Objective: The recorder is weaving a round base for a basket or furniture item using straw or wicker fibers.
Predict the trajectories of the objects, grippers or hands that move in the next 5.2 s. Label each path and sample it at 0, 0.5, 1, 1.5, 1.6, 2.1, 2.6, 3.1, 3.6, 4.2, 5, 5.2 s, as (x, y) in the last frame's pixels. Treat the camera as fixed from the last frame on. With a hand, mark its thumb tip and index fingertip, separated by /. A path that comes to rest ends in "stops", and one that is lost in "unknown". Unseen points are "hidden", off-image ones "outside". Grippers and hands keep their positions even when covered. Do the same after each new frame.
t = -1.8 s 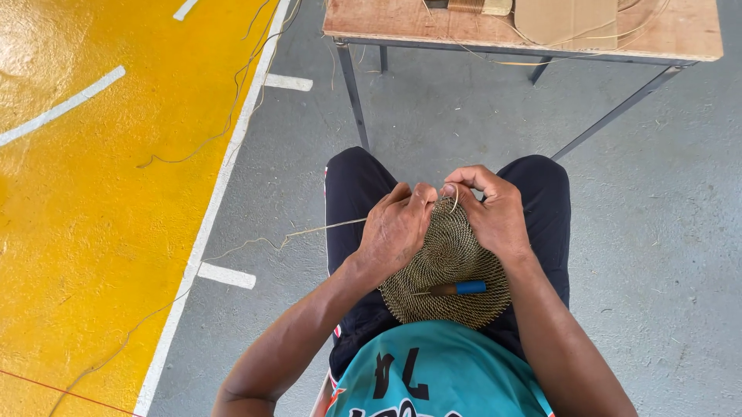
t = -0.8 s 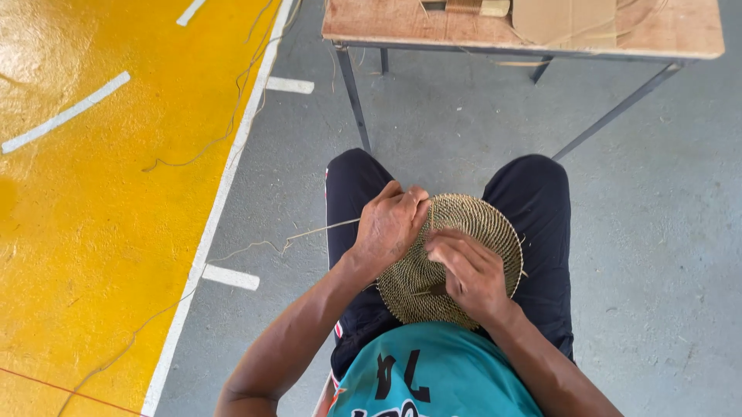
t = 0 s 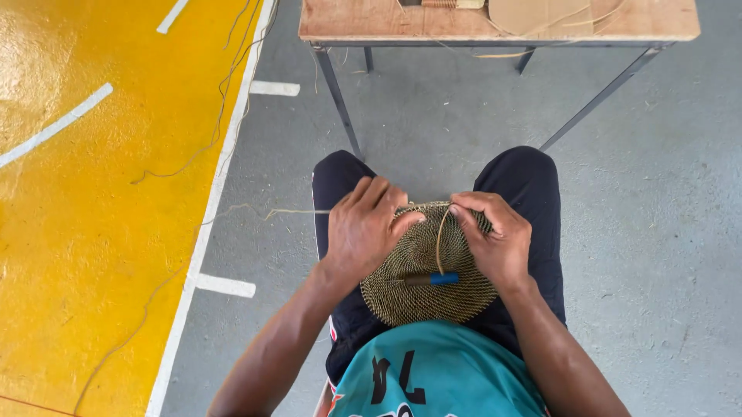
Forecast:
short weaving fiber: (439, 237) (440, 238) (441, 233) (439, 236) (437, 236) (466, 183) (455, 178) (459, 186) (457, 186) (456, 188) (455, 195) (456, 197)
long wicker strand: (272, 211) (269, 207) (273, 215) (279, 233) (279, 227) (282, 217) (284, 225) stops
left hand: (423, 218)/(397, 206) (422, 214)/(404, 206) (432, 210)/(408, 197) (429, 215)/(405, 208) (429, 218)/(413, 202) (430, 210)/(433, 194) (428, 209)/(431, 200) (427, 207)/(425, 198) stops
right hand: (455, 209)/(456, 200) (456, 213)/(448, 203) (459, 207)/(450, 195) (455, 212)/(447, 198) (455, 213)/(454, 187) (445, 204)/(449, 197) (456, 174)/(460, 161) (457, 178)/(457, 171) (455, 181)/(453, 180) (454, 183)/(454, 182) (444, 196)/(441, 198) (444, 197)/(441, 198)

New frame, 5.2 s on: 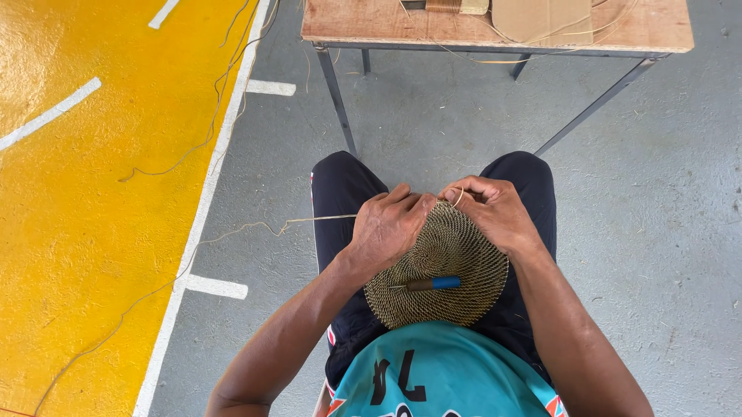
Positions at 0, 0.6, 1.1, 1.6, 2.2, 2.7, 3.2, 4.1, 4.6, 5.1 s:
blue-handled knife: (430, 283) (430, 283) (442, 265) (418, 244) (419, 245) (418, 245) (420, 244) (420, 249) stops
short weaving fiber: (459, 195) (467, 182) (435, 217) stops
long wicker strand: (288, 221) (283, 223) (286, 235) stops
left hand: (430, 211)/(428, 201) (420, 204)/(416, 203) (416, 197)/(412, 189) (414, 206)/(410, 194) (413, 206)/(410, 195) (413, 207)/(410, 194) (413, 206)/(410, 195) (414, 203)/(408, 199) (414, 206)/(409, 199) (412, 212)/(411, 193)
right hand: (446, 195)/(443, 196) (472, 180)/(476, 168) (434, 272)/(433, 253) (419, 234)/(415, 219) (421, 234)/(413, 220) (421, 234)/(411, 221) (421, 234)/(413, 220) (420, 235)/(412, 227) (425, 231)/(414, 223) (416, 236)/(408, 221)

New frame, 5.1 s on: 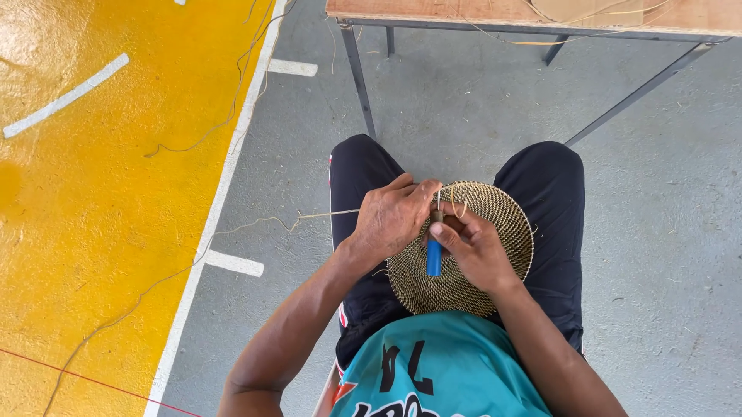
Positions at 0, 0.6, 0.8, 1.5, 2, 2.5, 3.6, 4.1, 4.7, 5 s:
round woven basket base: (460, 249) (460, 250) (458, 251) (454, 253) (445, 254) (444, 253) (446, 252) (456, 253) (450, 258) (449, 255)
blue-handled knife: (435, 240) (431, 242) (439, 251) (434, 276) stops
short weaving fiber: (457, 208) (457, 208) (457, 208) (442, 213) (452, 176) (457, 179) (444, 175) (447, 204) (451, 180) (452, 180)
left hand: (432, 201)/(433, 182) (430, 204)/(435, 181) (429, 196)/(435, 181) (437, 203)/(437, 190) (436, 197)/(441, 183) (441, 195)/(434, 178) (431, 183)/(428, 179) (438, 193)/(432, 189) (444, 199)/(431, 195) (443, 197)/(434, 190)
right hand: (436, 226)/(428, 210) (431, 229)/(425, 212) (432, 242)/(428, 224) (457, 218)/(453, 216) (454, 164)/(448, 153) (454, 171)/(452, 166) (454, 190)/(447, 179) (458, 219)/(452, 218) (455, 167)/(458, 154) (451, 174)/(443, 164)

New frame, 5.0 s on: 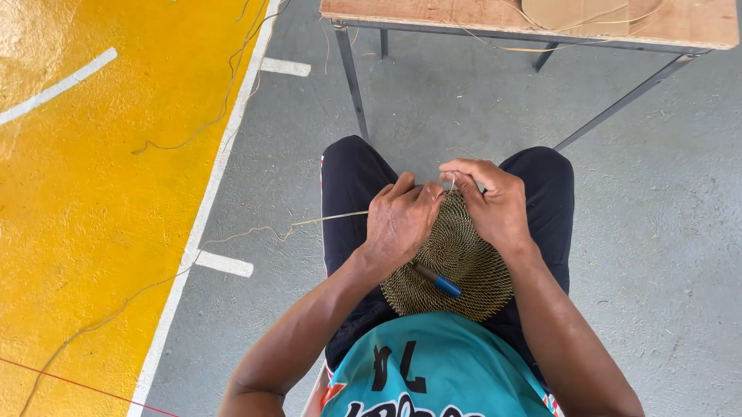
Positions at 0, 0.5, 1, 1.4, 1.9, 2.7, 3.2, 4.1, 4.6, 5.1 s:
short weaving fiber: (452, 182) (453, 186) (444, 194) (440, 205) (459, 202) (460, 188) (450, 184) (461, 184) (460, 186) (443, 201)
long wicker strand: (292, 225) (296, 226) (298, 223) (298, 218) (302, 193) (290, 201) (297, 201) (303, 203) stops
left hand: (443, 199)/(434, 192) (433, 200)/(440, 169) (429, 200)/(440, 166) (432, 196)/(443, 160) (448, 191)/(444, 179) (450, 195)/(449, 186) (452, 195)/(440, 188) (438, 200)/(453, 165) (440, 200)/(457, 174) (441, 194)/(439, 176)
right hand: (452, 176)/(444, 166) (452, 180)/(443, 177) (453, 199)/(449, 189) (439, 227)/(442, 226) (476, 194)/(476, 184) (462, 184)/(468, 181) (451, 180)/(446, 170) (462, 183)/(458, 178) (462, 188)/(456, 175) (449, 212)/(446, 213)

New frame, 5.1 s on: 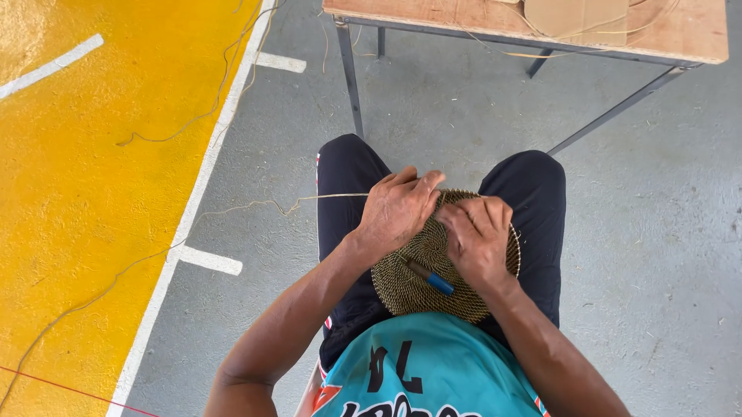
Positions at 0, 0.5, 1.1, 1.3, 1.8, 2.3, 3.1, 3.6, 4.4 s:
short weaving fiber: (441, 200) (444, 194) (441, 189) (441, 189) (440, 188) (440, 189) (434, 199) (458, 192) (449, 196)
long wicker strand: (299, 199) (296, 199) (292, 205) (291, 202) (290, 204) (290, 205) (296, 213) (295, 176) (299, 192)
left hand: (438, 194)/(437, 176) (435, 196)/(429, 191) (442, 197)/(430, 190) (445, 196)/(430, 188) (431, 196)/(433, 175) (430, 195)/(435, 171) (429, 195)/(434, 168) (451, 190)/(446, 173) (439, 192)/(430, 187)
right hand: (445, 212)/(443, 213) (445, 204)/(447, 201) (448, 188)/(449, 167) (446, 193)/(440, 177) (448, 192)/(444, 181) (440, 193)/(431, 182) (442, 209)/(439, 203) (487, 201)/(485, 186) (459, 196)/(460, 187)

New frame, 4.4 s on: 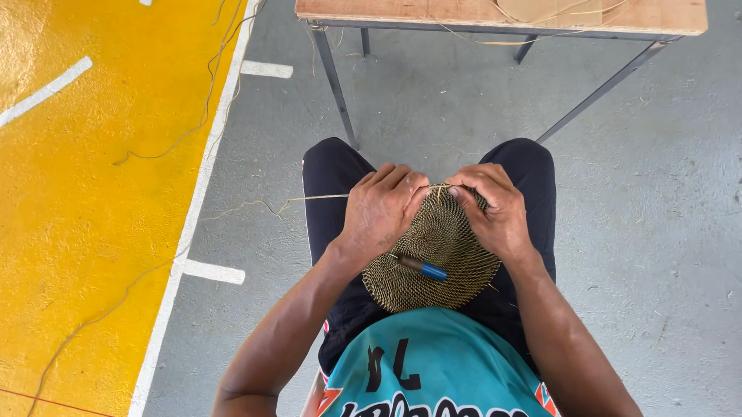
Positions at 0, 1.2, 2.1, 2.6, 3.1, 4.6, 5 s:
blue-handled knife: (419, 266) (419, 266) (419, 266) (419, 266) (434, 257) (423, 236) (415, 231)
long wicker strand: (289, 200) (292, 205) (306, 209) (299, 200) (295, 198) (296, 202) (296, 204)
left hand: (428, 190)/(419, 185) (448, 192)/(435, 184) (431, 196)/(427, 188) (424, 192)/(424, 188) (430, 190)/(427, 188) (424, 194)/(421, 193) (414, 185)/(415, 182)
right hand: (449, 192)/(449, 184) (450, 186)/(446, 184) (442, 190)/(440, 181) (460, 167)/(461, 164) (432, 272)/(432, 243) (434, 224)/(431, 234) (472, 77)/(471, 74)

